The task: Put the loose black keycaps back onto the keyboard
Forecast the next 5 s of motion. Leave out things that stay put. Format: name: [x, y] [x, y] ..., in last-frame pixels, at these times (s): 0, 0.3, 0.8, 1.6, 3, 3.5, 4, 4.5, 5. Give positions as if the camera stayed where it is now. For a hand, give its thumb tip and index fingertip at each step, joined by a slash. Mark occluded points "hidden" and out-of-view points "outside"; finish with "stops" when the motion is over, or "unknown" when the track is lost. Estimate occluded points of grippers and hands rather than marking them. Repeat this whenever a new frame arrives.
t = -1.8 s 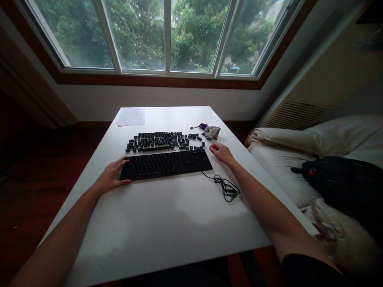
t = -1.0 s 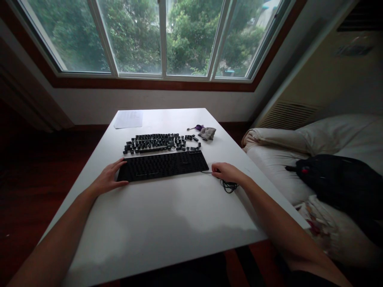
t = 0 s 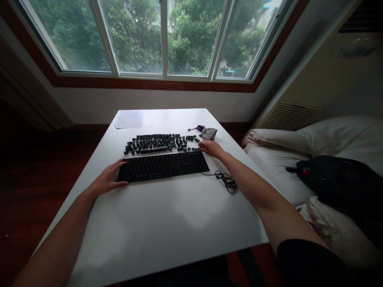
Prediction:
long black keycap: [200, 147] [200, 148] [206, 159] [203, 166] hidden hidden hidden hidden hidden
black keycap: [200, 146] [200, 146] [200, 146] [200, 146] [200, 146] [200, 145] [205, 145] [205, 144] [209, 147]
right hand: [201, 150]/[200, 147] [201, 150]/[199, 149] [208, 160]/[205, 158] [205, 168]/[203, 167] [202, 151]/[200, 149] [201, 146]/[199, 144] [207, 145]/[205, 144] [205, 147]/[204, 143] [208, 151]/[208, 148]

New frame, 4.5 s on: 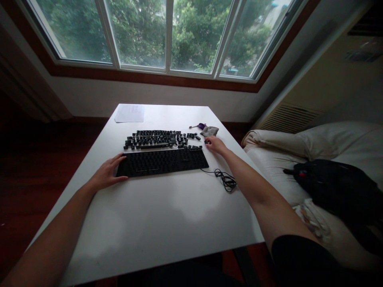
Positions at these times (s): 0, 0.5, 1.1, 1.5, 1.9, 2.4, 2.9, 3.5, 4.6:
black keycap: [206, 142] [211, 146] [210, 164] [207, 161] stops
right hand: [207, 145]/[205, 141] [210, 150]/[209, 146] [210, 167]/[208, 161] stops

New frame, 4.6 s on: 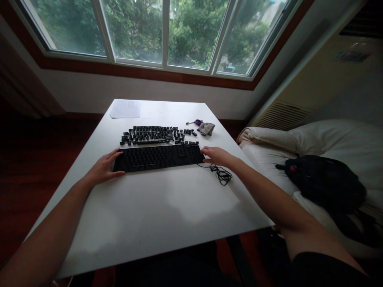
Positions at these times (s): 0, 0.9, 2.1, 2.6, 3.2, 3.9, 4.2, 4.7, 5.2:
black keycap: [202, 155] [210, 156] [206, 157] [204, 155] [202, 155] [202, 156] [202, 156] hidden hidden

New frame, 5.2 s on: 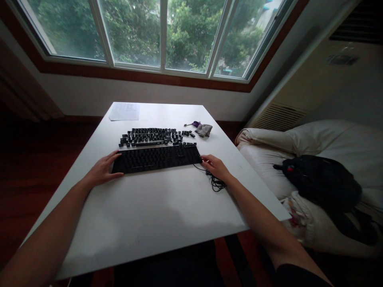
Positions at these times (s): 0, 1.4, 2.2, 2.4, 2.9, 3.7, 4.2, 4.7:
right hand: [204, 163]/[200, 158] [199, 145]/[198, 143] [199, 160]/[197, 159] [199, 160]/[196, 159] [199, 161]/[195, 160] [204, 163]/[199, 162] [203, 163]/[198, 161] [201, 153]/[198, 152]

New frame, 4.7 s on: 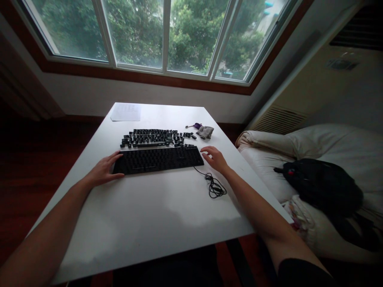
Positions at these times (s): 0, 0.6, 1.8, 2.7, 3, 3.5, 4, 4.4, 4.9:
black keycap: hidden [191, 143] [197, 158] [195, 162] hidden hidden hidden hidden hidden
black keycap: hidden hidden hidden hidden [187, 145] [187, 145] [186, 143] [189, 144] [190, 154]
right hand: [203, 155]/[200, 154] [191, 146]/[191, 144] [199, 161]/[196, 159] [197, 165]/[193, 163] [198, 166]/[195, 166] [193, 146]/[191, 145] [185, 143]/[187, 142] [189, 143]/[188, 142] [193, 157]/[188, 153]

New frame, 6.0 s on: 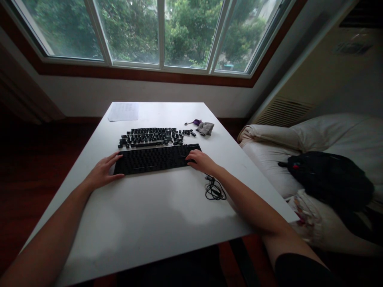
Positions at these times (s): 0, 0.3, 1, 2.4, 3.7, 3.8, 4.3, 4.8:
black keycap: hidden hidden hidden hidden [183, 139] [182, 140] [182, 162] [182, 162]
right hand: [189, 164]/[186, 162] [189, 163]/[187, 162] [190, 164]/[187, 162] [186, 148]/[185, 148] [182, 142]/[184, 141] [183, 143]/[184, 142] [184, 164]/[184, 163] [184, 164]/[184, 163]

